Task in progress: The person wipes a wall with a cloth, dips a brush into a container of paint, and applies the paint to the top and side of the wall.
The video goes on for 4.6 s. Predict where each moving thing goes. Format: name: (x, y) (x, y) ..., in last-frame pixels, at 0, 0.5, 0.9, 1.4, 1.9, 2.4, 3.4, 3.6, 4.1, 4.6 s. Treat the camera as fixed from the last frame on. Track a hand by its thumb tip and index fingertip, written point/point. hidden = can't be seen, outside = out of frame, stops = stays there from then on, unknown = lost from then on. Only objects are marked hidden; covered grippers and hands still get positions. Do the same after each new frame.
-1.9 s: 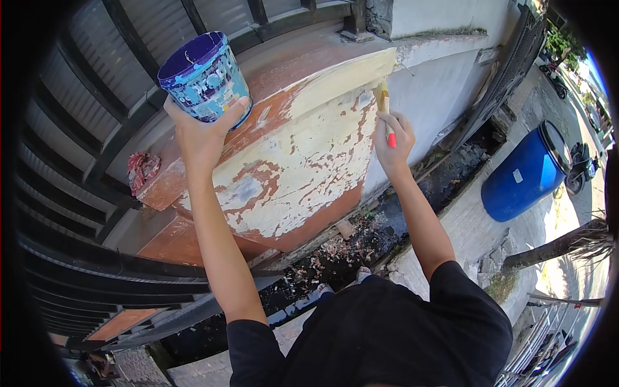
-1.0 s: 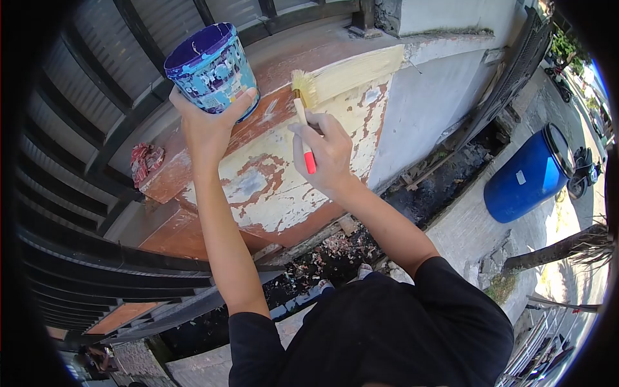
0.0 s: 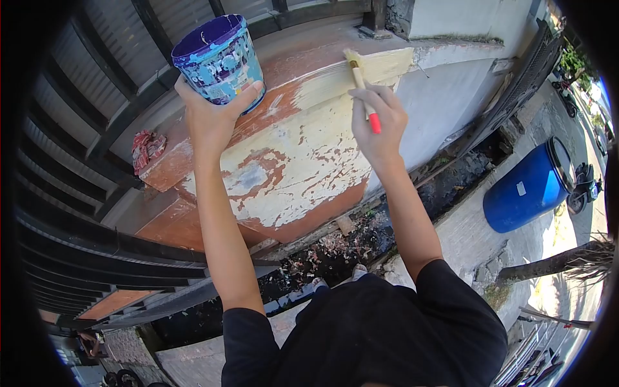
paintbrush with red-tipped wooden handle: (361, 86) (355, 84) (344, 91) (371, 82) (385, 90) (351, 69) (191, 17) (194, 21) outside outside
right hand: (359, 99)/(356, 92) (353, 102)/(349, 91) (342, 118)/(339, 104) (369, 101)/(368, 89) (371, 105)/(370, 95) (353, 80)/(356, 64) (188, 29)/(194, 4) (193, 33)/(195, 9) outside outside

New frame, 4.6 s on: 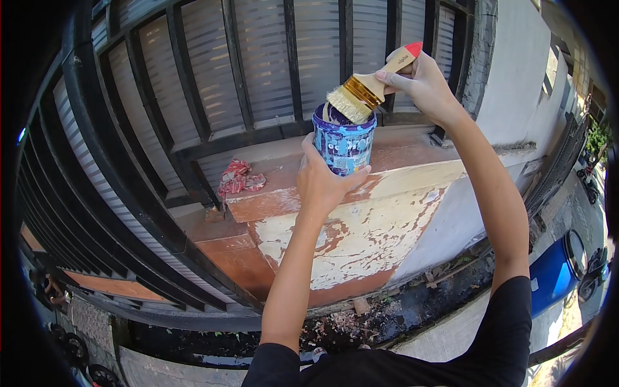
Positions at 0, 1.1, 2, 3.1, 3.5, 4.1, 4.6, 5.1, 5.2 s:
paintbrush with red-tipped wooden handle: (370, 86) (348, 104) (348, 104) (388, 91) (389, 95) (395, 103) (438, 125) (435, 234) (434, 241)
right hand: (377, 73)/(386, 66) (348, 102)/(356, 88) (346, 107)/(356, 84) (403, 82)/(405, 81) (412, 85)/(409, 84) (414, 116)/(411, 111) (444, 151)/(440, 135) (438, 246)/(436, 235) (437, 253)/(435, 243)

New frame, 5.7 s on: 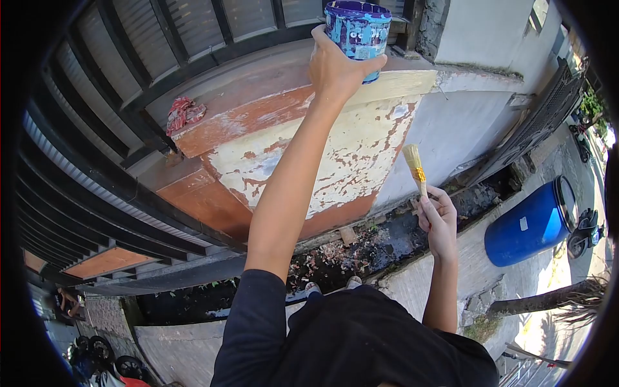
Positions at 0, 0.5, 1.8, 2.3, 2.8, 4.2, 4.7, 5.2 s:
blue paint container: (358, 38) (390, 36) (389, 42) (389, 41) (388, 45) (388, 37) (264, 53) (192, 87)
paintbrush with red-tipped wooden handle: (422, 184) (424, 201) (393, 188) (399, 181) (388, 170) (375, 188) (371, 189) (296, 139)
left hand: (384, 62)/(323, 32) (409, 58)/(360, 31) (406, 57)/(354, 27) (409, 56)/(356, 25) (365, 44)/(326, 24) (408, 63)/(357, 29) (293, 73)/(240, 49) (218, 93)/(170, 84)
right hand: (423, 198)/(422, 187) (427, 215)/(425, 205) (399, 201)/(396, 192) (403, 196)/(401, 188) (398, 182)/(394, 176) (386, 198)/(381, 199) (380, 197)/(377, 198) (311, 149)/(317, 147)

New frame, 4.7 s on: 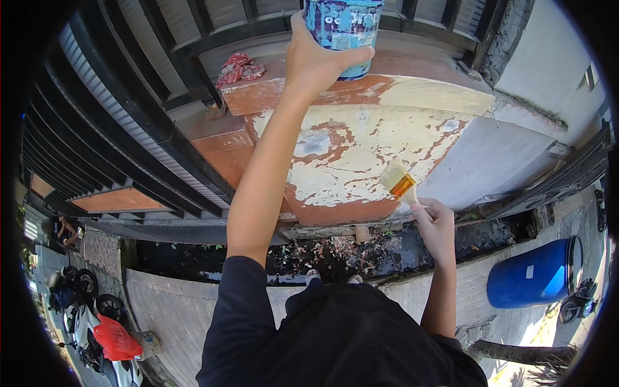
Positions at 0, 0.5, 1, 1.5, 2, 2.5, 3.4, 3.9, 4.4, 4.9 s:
blue paint container: (342, 31) (257, 44) (260, 50) (260, 53) (260, 53) (259, 48) (260, 47) (260, 47) stops
paintbrush with red-tipped wooden handle: (409, 193) (355, 124) (338, 109) (374, 121) (390, 103) (335, 120) (359, 111) (420, 129) (392, 95) (379, 115)
left hand: (368, 58)/(317, 20) (284, 57)/(233, 36) (290, 61)/(239, 40) (290, 57)/(257, 38) (290, 56)/(266, 38) (285, 57)/(247, 39) (284, 57)/(249, 38) (286, 58)/(240, 39) (286, 58)/(241, 38) (289, 57)/(244, 36)
right hand: (417, 204)/(413, 204) (368, 137)/(374, 137) (350, 114)/(361, 117) (384, 126)/(391, 131) (397, 112)/(406, 114) (349, 130)/(358, 132) (369, 122)/(378, 123) (427, 135)/(433, 141) (401, 103)/(410, 114) (389, 126)/(398, 132)

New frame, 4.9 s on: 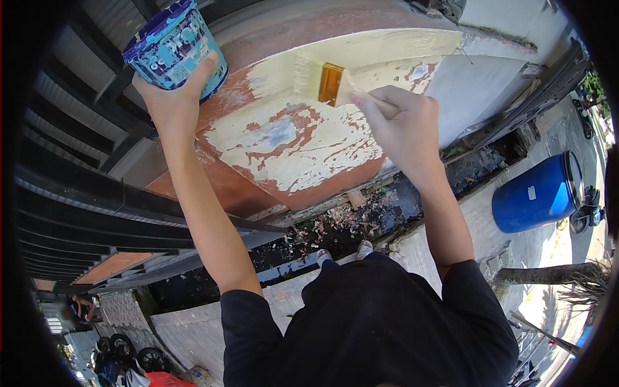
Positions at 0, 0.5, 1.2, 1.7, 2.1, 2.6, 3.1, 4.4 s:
blue paint container: (178, 52) (178, 54) (180, 53) (181, 51) (181, 50) (180, 52) (179, 61) (184, 73)
paintbrush with red-tipped wooden handle: (342, 87) (409, 59) (372, 61) (470, 71) (459, 57) (381, 76) (269, 140) (307, 109)
right hand: (358, 98)/(370, 100) (418, 66)/(426, 71) (390, 67)/(401, 71) (476, 77)/(481, 84) (458, 74)/(459, 71) (380, 107)/(388, 91) (293, 151)/(294, 142) (322, 114)/(327, 111)

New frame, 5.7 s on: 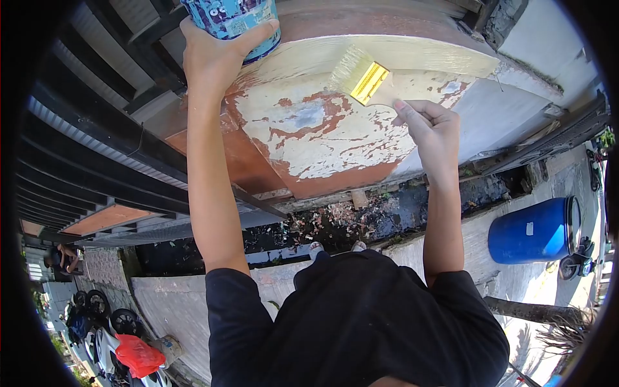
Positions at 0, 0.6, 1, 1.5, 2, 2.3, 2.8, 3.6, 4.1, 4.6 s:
paintbrush with red-tipped wooden handle: (380, 90) (367, 117) (361, 121) (338, 124) (418, 81) (316, 96) (405, 139) (310, 126) (417, 104) (376, 109)
left hand: (277, 26)/(221, 10) (277, 26)/(219, 11) (269, 30)/(206, 18) (272, 33)/(205, 20) (272, 31)/(205, 18) stops
right hand: (400, 101)/(399, 110) (388, 128)/(377, 124) (373, 144)/(373, 121) (358, 136)/(355, 119) (426, 99)/(427, 92) (349, 110)/(347, 101) (409, 154)/(407, 150) (322, 141)/(316, 126) (406, 117)/(408, 106) (380, 120)/(372, 114)

